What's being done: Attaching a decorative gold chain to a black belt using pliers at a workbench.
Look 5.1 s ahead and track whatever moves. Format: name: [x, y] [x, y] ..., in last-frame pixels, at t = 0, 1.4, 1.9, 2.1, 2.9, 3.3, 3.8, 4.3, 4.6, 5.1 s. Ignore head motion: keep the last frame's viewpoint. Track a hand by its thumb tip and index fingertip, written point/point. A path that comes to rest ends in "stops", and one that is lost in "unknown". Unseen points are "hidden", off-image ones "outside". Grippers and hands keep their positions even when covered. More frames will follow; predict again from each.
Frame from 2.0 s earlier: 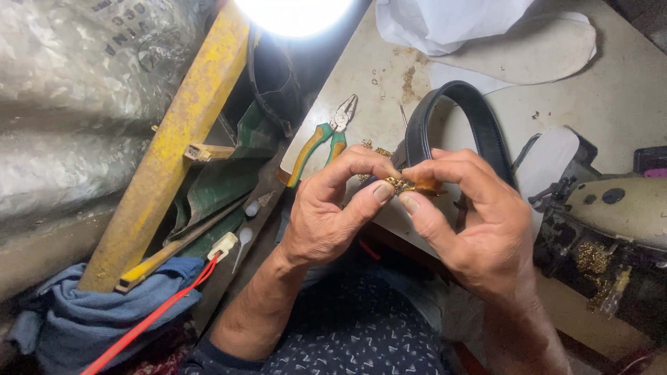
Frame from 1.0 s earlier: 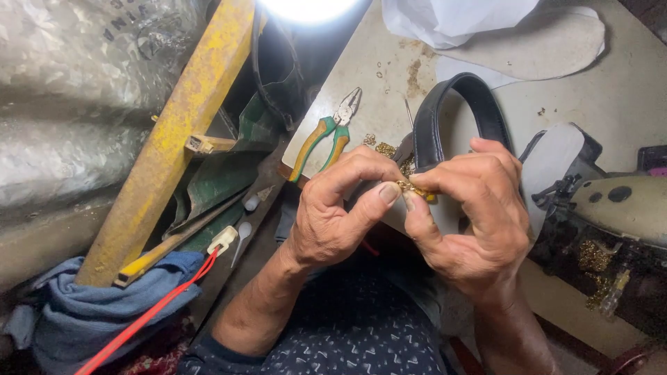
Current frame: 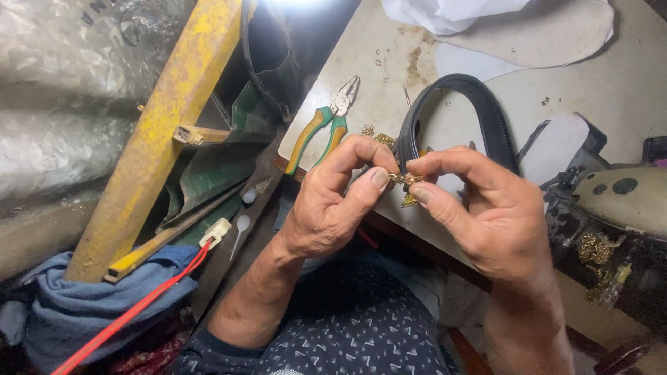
black belt with gold link ends: [462, 84] [454, 89] [451, 87] [450, 85] [451, 85] [451, 87] [455, 87] [456, 87] [462, 87] [478, 99]
short gold chain: [398, 178] [400, 176] [408, 172] [409, 170] [402, 169] [400, 176] [398, 179] [406, 177] [401, 171] [412, 185]
left hand: [379, 172]/[391, 172] [382, 170]/[397, 164] [396, 177]/[399, 169] [396, 174]/[399, 167] [393, 175]/[394, 167] [388, 174]/[387, 180] [382, 172]/[384, 178] [395, 176]/[395, 180] [354, 159]/[354, 142] [342, 145]/[311, 123]
right hand: [419, 189]/[418, 169] [419, 185]/[416, 182] [420, 176]/[418, 170] [418, 173]/[419, 164] [408, 174]/[410, 162] [403, 182]/[407, 170] [407, 191]/[407, 169] [409, 181]/[413, 174] [427, 178]/[433, 169] [442, 180]/[442, 173]

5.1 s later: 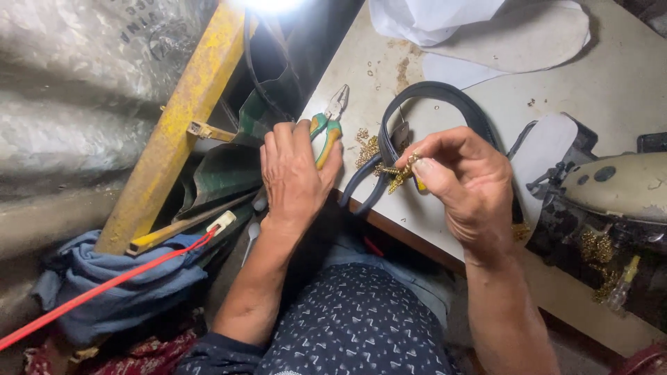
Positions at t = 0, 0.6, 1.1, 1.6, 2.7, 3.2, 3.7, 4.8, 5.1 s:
black belt with gold link ends: [443, 92] [440, 96] [432, 92] [434, 92] [465, 102] [447, 96] [444, 92] stops
green and yellow combination pliers: [326, 123] [332, 191] [333, 184] [337, 186] [361, 165] [347, 180] [343, 192] [347, 197] [345, 197]
rusty needle-nose pliers: hidden hidden hidden hidden [466, 185] [488, 197] [466, 183] [473, 176] [469, 179]
short gold chain: [392, 170] [391, 169] [382, 165] [382, 167] [401, 135] [396, 151] [397, 162] [401, 172] [399, 172]
left hand: [337, 145]/[309, 126] [348, 209]/[335, 207] [347, 203]/[338, 191] [350, 199]/[335, 187] [374, 179]/[359, 189] [362, 196]/[354, 199] [359, 208]/[348, 210] [358, 214]/[347, 214] [358, 214]/[344, 216]
right hand: [418, 165]/[417, 158] [398, 168]/[397, 161] [389, 162]/[390, 156] [389, 160]/[389, 153] [450, 201]/[477, 195] [497, 212]/[471, 193] [467, 199]/[463, 160] [518, 184]/[478, 160] [507, 186]/[472, 161]

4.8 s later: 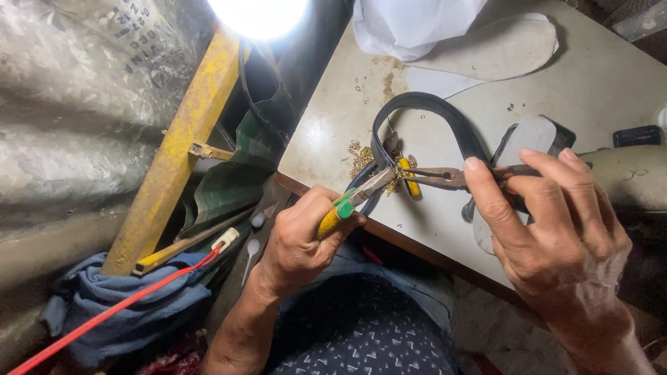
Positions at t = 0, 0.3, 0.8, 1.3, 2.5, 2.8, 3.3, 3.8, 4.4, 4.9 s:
green and yellow combination pliers: [346, 206] [345, 207] [343, 207] [346, 213] [354, 201] [354, 203] [358, 200] [357, 196] [358, 212] [353, 207]
rusty needle-nose pliers: [464, 179] [460, 182] [460, 198] [459, 207] [429, 206] [429, 209] [435, 205] [469, 192] hidden hidden
left hand: [358, 222]/[347, 223] [358, 222]/[345, 225] [353, 223]/[355, 224] [363, 231]/[349, 229] [369, 211]/[351, 217] [369, 210]/[352, 217] [371, 207]/[349, 219] [373, 210]/[358, 225] [377, 230]/[368, 236] [371, 224]/[361, 232]
right hand: [506, 184]/[467, 163] [496, 186]/[462, 165] [480, 205]/[469, 178] [441, 231]/[463, 176] [404, 227]/[436, 188] [409, 230]/[435, 193] [409, 227]/[440, 186] [450, 203]/[478, 181] [416, 189]/[405, 168] [406, 180]/[402, 172]

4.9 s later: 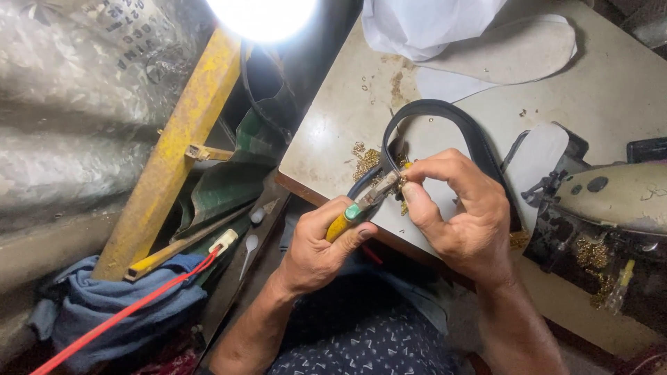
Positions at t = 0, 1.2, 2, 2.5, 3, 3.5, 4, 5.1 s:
black belt with gold link ends: [440, 108] [452, 110] [458, 107] [485, 114] [487, 131] [484, 141] [463, 136] [453, 130]
green and yellow combination pliers: [353, 210] [325, 142] stops
short gold chain: [402, 181] [405, 193] [398, 179] [414, 127] [417, 102] stops
left hand: [371, 230]/[361, 236] [413, 210]/[408, 177] [401, 172]/[404, 169] [426, 175]/[431, 172] [448, 221]/[446, 184] [458, 222]/[481, 204] [456, 191]/[454, 187] [434, 184]/[443, 166]
right hand: [410, 185]/[406, 177] [428, 196]/[428, 196] [444, 197]/[438, 197] [574, 163]/[567, 156] [518, 179]/[504, 171] [532, 220]/[527, 210] [473, 221]/[462, 226] [483, 220]/[480, 210]

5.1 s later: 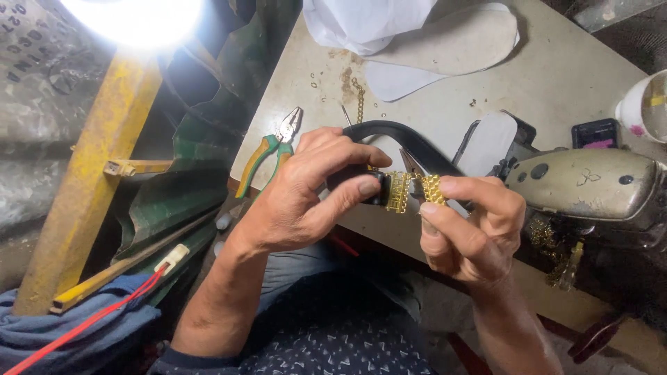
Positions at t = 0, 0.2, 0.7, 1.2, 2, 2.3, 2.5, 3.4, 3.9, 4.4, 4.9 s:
black belt with gold link ends: [394, 130] [393, 130] [381, 118] [384, 107] [389, 111] [392, 125] [391, 124] [397, 128] [397, 125] [405, 137] [396, 133]
left hand: [375, 188]/[386, 168] [382, 206]/[382, 177] [373, 198]/[368, 169] [393, 234]/[403, 221] [396, 242]/[395, 232] [396, 243]/[391, 236] [394, 240]/[389, 234] [396, 232]/[396, 229] [379, 210]/[407, 181] [393, 211]/[394, 209] [366, 178]/[367, 176]
right hand: [431, 220]/[427, 209] [426, 217]/[420, 207] [425, 224]/[422, 207] [407, 239]/[401, 220] [439, 230]/[411, 216] [406, 217]/[391, 211] [393, 219]/[383, 217] [415, 225]/[414, 218] [423, 225]/[421, 212] [426, 218]/[425, 203] [404, 184]/[408, 183]

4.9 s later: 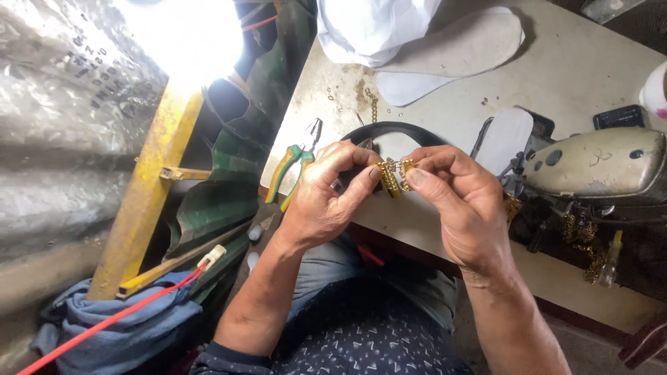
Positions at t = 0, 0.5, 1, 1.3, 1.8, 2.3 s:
black belt with gold link ends: [401, 128] [395, 127] [395, 118] [394, 109] [419, 130] [422, 130]
left hand: [376, 170]/[378, 169] [377, 167]/[378, 164] [391, 166]/[386, 150] [342, 168]/[334, 151] [317, 241]/[317, 234] [332, 234]/[315, 242]
right hand: [413, 176]/[417, 174] [417, 167]/[417, 165] [436, 164]/[435, 162] [468, 154]/[466, 154] [439, 202]/[439, 202] [430, 219]/[430, 218]

